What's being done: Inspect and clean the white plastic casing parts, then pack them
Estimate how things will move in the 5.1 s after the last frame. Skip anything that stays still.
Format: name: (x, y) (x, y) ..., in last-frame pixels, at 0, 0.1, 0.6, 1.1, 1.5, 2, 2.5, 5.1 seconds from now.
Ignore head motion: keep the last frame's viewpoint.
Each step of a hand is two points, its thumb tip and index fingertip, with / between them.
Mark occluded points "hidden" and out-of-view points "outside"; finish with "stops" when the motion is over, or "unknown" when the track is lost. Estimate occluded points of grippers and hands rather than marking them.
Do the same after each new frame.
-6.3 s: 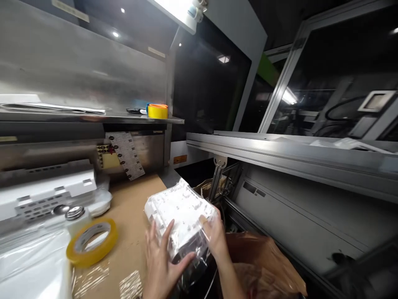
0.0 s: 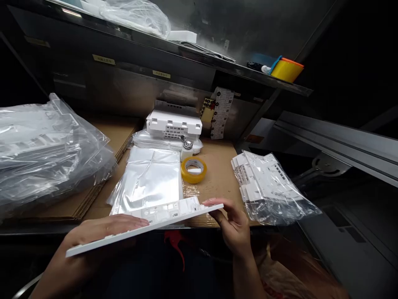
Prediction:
white plastic router casing: (149, 224) (151, 223) (155, 219) (131, 191) (136, 203) (124, 207) (128, 198) (147, 222)
small white wipe: (195, 170) (195, 170) (195, 170) (195, 170) (195, 170) (191, 161) (187, 144) (182, 168)
left hand: (111, 238)/(133, 230) (120, 235)/(142, 233) (129, 234)/(138, 226) unknown
right hand: (211, 210)/(209, 204) (210, 210)/(209, 204) (209, 203)/(204, 198) (189, 197)/(182, 194) (197, 169)/(193, 163) (191, 161)/(193, 162) (189, 142)/(189, 145) (190, 175)/(184, 169)

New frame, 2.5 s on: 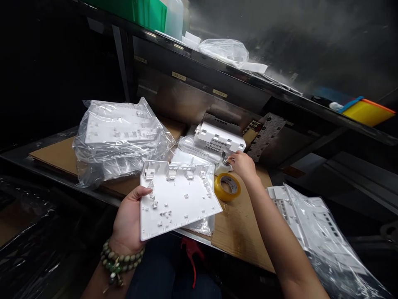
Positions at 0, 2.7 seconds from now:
white plastic router casing: (177, 198) (190, 228)
small white wipe: (228, 159) (241, 190)
left hand: (156, 193)/(166, 179) (179, 226)/(179, 193)
right hand: (230, 159)/(228, 161) (248, 199)/(246, 192)

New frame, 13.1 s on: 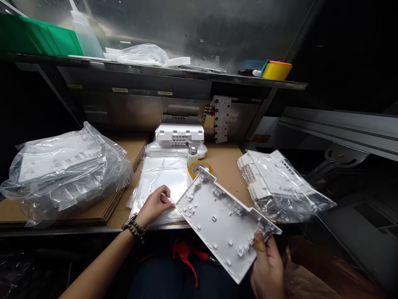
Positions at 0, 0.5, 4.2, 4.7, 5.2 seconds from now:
white plastic router casing: (225, 222) (222, 211) hidden hidden (66, 149)
white plastic router casing: hidden hidden (295, 112) (167, 198) (176, 205)
clear plastic sleeve: (163, 181) (163, 189) hidden hidden (68, 144)
left hand: (176, 201)/(171, 199) (153, 176)/(167, 178) unknown
right hand: (255, 231)/(252, 219) (252, 218)/(249, 210) outside/(386, 122) (234, 202)/(230, 186) (219, 204)/(220, 192)

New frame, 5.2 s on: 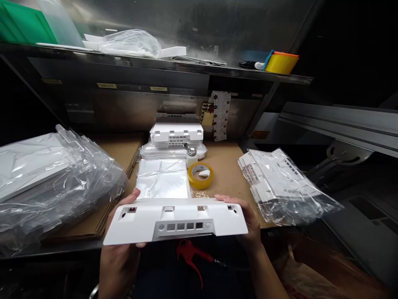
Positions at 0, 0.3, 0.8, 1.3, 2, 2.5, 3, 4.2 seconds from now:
white plastic router casing: (177, 219) (183, 218) (179, 220) (189, 221) (183, 218) (182, 221) (178, 220) (143, 215)
right hand: (226, 215)/(227, 202) (226, 214)/(227, 202) (226, 217)/(225, 203) (230, 215)/(230, 204) (244, 218)/(232, 206) (245, 224)/(232, 210) (237, 220)/(226, 209) (197, 175)/(196, 168)

